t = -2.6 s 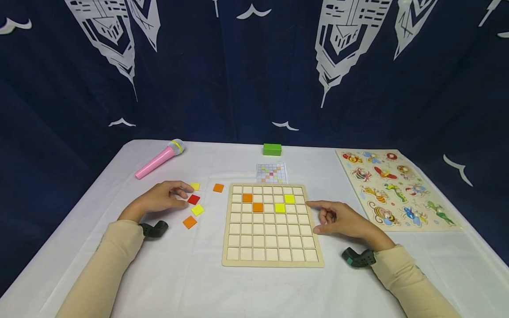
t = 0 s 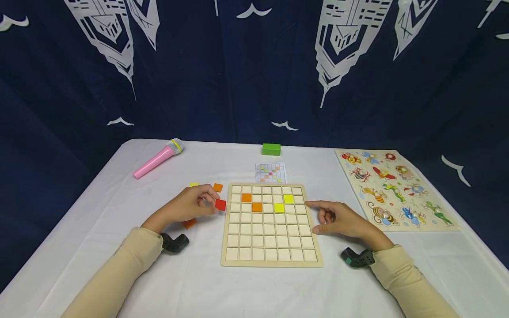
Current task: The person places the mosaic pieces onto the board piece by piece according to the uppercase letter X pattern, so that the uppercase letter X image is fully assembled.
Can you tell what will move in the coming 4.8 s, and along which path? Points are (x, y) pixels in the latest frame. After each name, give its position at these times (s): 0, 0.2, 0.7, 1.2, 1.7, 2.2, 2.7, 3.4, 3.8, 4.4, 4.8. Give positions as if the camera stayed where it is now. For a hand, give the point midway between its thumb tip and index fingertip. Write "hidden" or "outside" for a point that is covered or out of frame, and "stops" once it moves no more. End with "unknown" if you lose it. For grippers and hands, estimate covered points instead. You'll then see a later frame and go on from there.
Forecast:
red square tile: (220, 205) (226, 209) (241, 212) (255, 213) (265, 216) stops
left hand: (222, 207) (228, 210) (244, 215) (258, 215) (268, 217) (272, 218) (270, 220) (261, 211) (244, 204) (215, 195) (202, 202)

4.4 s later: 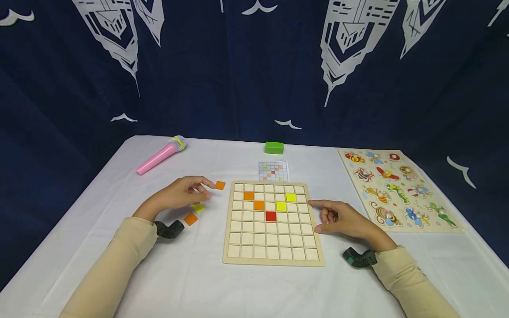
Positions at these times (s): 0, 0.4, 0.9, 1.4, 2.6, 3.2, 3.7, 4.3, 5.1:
yellow square tile: (199, 208) (199, 208) (200, 206) (202, 203) (219, 202) (236, 214) (249, 221) (258, 225) (260, 226)
left hand: (218, 193) (205, 200) (205, 207) (205, 205) (220, 204) (238, 217) (251, 224) (260, 227) (258, 222)

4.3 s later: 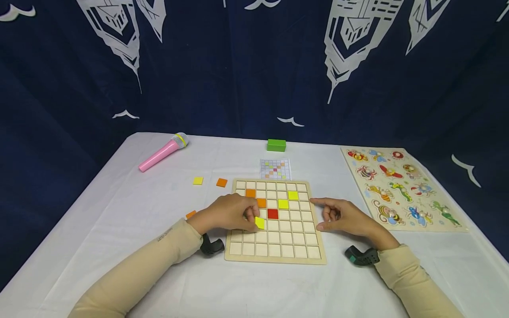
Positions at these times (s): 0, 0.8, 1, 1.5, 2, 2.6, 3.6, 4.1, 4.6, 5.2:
orange square tile: (222, 182) (222, 182) (222, 182) (222, 182) (222, 182) (221, 183) (229, 179) (239, 184) (258, 193) (276, 213)
left hand: (261, 225) (260, 220) (258, 217) (241, 195) (227, 185) (225, 185) (231, 182) (241, 185) (261, 195) (280, 213)

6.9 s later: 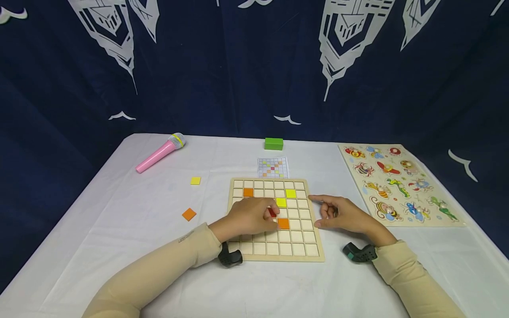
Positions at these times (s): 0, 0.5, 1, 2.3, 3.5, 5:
yellow square tile: (196, 180) (196, 180) (196, 180) (196, 180) (207, 176) (245, 223)
left hand: (283, 222) (267, 216) (232, 199) (199, 179) (210, 179) (248, 225)

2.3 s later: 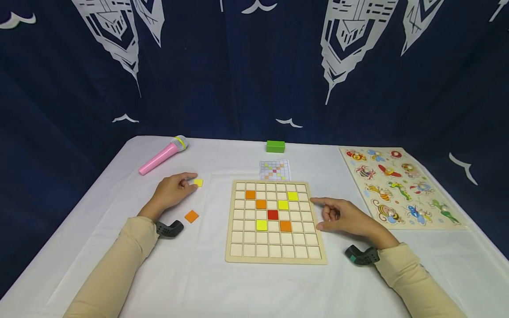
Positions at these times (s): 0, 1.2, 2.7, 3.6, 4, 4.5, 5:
yellow square tile: (198, 182) (209, 178) (247, 225) (249, 235) stops
left hand: (201, 181) (213, 181) (250, 227) (252, 239) (252, 239) (253, 238) (239, 233)

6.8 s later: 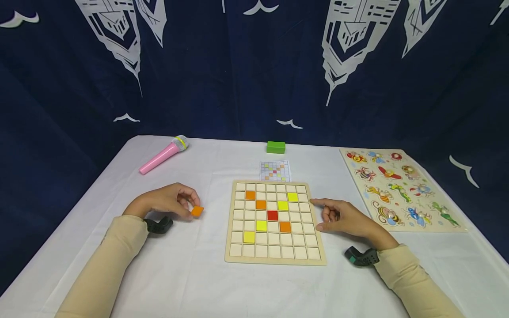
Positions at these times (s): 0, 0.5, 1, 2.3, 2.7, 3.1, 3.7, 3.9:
orange square tile: (197, 211) (206, 206) (220, 208) (267, 221) (282, 231) (293, 237) (299, 237) (300, 238)
left hand: (200, 214) (208, 208) (222, 210) (271, 225) (286, 233) (297, 240) (302, 240) (302, 241)

